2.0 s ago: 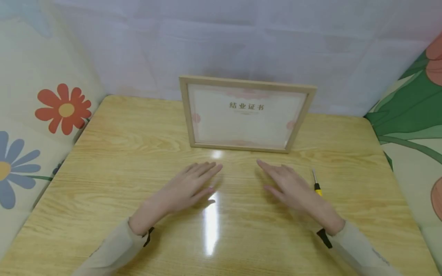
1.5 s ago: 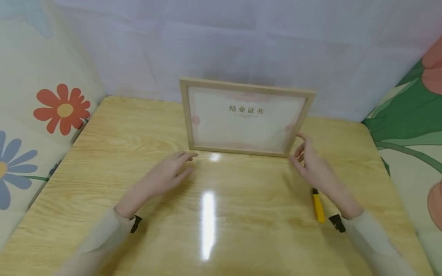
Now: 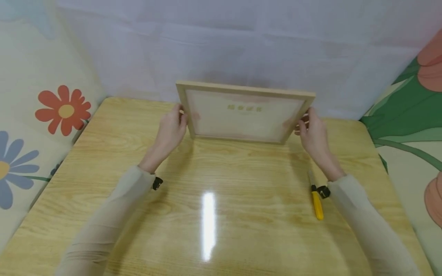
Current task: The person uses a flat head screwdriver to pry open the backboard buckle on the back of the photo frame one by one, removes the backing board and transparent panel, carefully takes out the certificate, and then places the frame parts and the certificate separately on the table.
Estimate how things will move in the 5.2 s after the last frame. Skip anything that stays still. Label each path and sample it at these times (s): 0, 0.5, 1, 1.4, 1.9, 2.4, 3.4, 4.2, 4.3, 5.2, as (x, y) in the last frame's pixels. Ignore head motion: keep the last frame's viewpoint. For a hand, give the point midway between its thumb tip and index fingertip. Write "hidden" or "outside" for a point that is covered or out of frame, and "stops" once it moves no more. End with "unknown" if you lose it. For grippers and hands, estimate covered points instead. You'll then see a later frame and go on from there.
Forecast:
wooden photo frame with black backing: (242, 114) (241, 126) (244, 149) (243, 158) (242, 159) (242, 159) (242, 157) (243, 157) (243, 157) (251, 159)
yellow-handled flat head screwdriver: (315, 196) (315, 196) (315, 196) (315, 196) (315, 196) (315, 196) (315, 196) (318, 194) (318, 194) (263, 148)
left hand: (174, 113) (176, 122) (179, 148) (174, 164) (181, 174) (182, 173) (182, 171) (181, 153) (183, 152) (191, 159)
right hand: (284, 118) (287, 124) (286, 160) (285, 173) (275, 177) (274, 177) (273, 177) (299, 198) (299, 197) (251, 152)

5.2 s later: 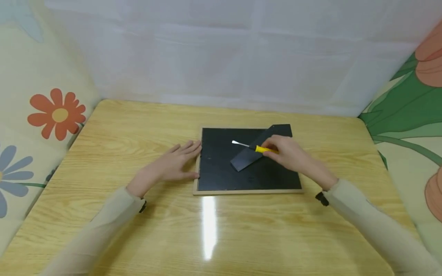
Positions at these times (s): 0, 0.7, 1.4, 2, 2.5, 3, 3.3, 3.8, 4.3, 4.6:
yellow-handled flat head screwdriver: (258, 149) (226, 153) (221, 147) (221, 147) (218, 144) (204, 140) (202, 140) (201, 138) (222, 154) (223, 164)
right hand: (248, 152) (218, 155) (213, 145) (216, 145) (210, 142) (195, 140) (192, 141) (190, 140) (215, 153) (219, 161)

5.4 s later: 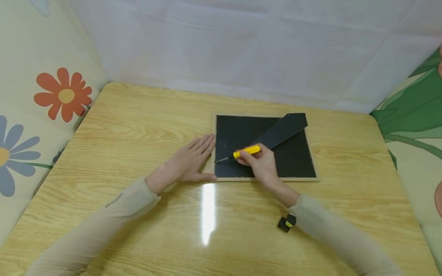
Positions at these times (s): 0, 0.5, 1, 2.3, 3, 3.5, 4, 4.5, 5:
wooden photo frame with black backing: (262, 146) (262, 146) (262, 146) (262, 146) (262, 146) (262, 147) (265, 151) (265, 155) (263, 154)
yellow-handled flat head screwdriver: (238, 155) (237, 150) (236, 151) (220, 147) (283, 149) (316, 175) (305, 188) (290, 205) (313, 152)
right hand: (229, 151) (225, 145) (224, 145) (204, 148) (267, 137) (294, 171) (285, 187) (269, 194) (291, 135)

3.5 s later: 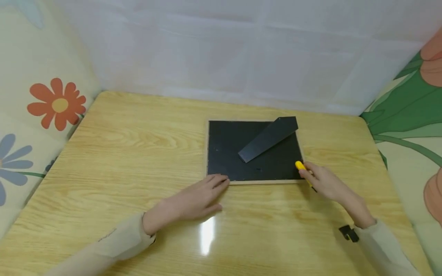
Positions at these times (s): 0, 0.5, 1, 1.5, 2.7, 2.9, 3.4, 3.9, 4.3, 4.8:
wooden photo frame with black backing: (253, 150) (256, 154) (257, 158) (255, 157) (259, 162) stops
yellow-handled flat head screwdriver: (307, 176) (297, 189) (281, 207) (304, 154) (314, 186) (315, 177) (254, 133) (249, 136) (250, 139) (247, 137)
left hand: (214, 193) (205, 179) (200, 163) (205, 170) (211, 149) stops
right hand: (285, 173) (276, 189) (261, 197) (282, 138) (290, 173) (291, 162) (247, 130) (240, 132) (242, 135) (236, 134)

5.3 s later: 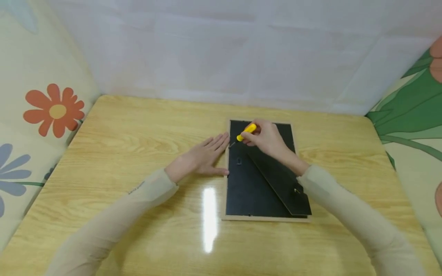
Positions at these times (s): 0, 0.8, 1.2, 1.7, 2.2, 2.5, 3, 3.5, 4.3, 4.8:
wooden photo frame with black backing: (264, 166) (264, 166) (264, 166) (263, 170) (262, 156) (262, 151) stops
yellow-handled flat head screwdriver: (242, 136) (232, 133) (256, 117) (265, 153) (257, 149) (252, 152) (252, 155) (252, 155) (248, 149) (236, 149)
right hand: (229, 134) (217, 131) (242, 114) (255, 148) (248, 144) (242, 147) (244, 150) (242, 149) (235, 145) (223, 146)

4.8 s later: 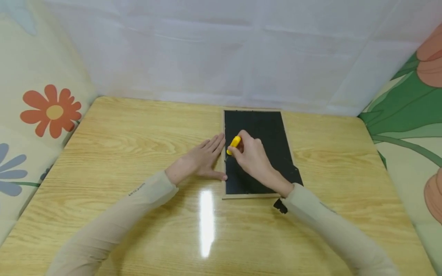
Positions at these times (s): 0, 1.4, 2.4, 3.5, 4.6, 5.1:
wooden photo frame with black backing: (258, 151) (259, 151) (260, 156) (263, 160) (265, 156) (265, 155)
yellow-handled flat head screwdriver: (232, 149) (286, 151) (301, 166) (311, 157) (306, 163) (245, 133)
left hand: (213, 158) (216, 187) (214, 203) (214, 190) (204, 143) (207, 142)
right hand: (219, 145) (265, 139) (278, 160) (291, 148) (285, 152) (236, 126)

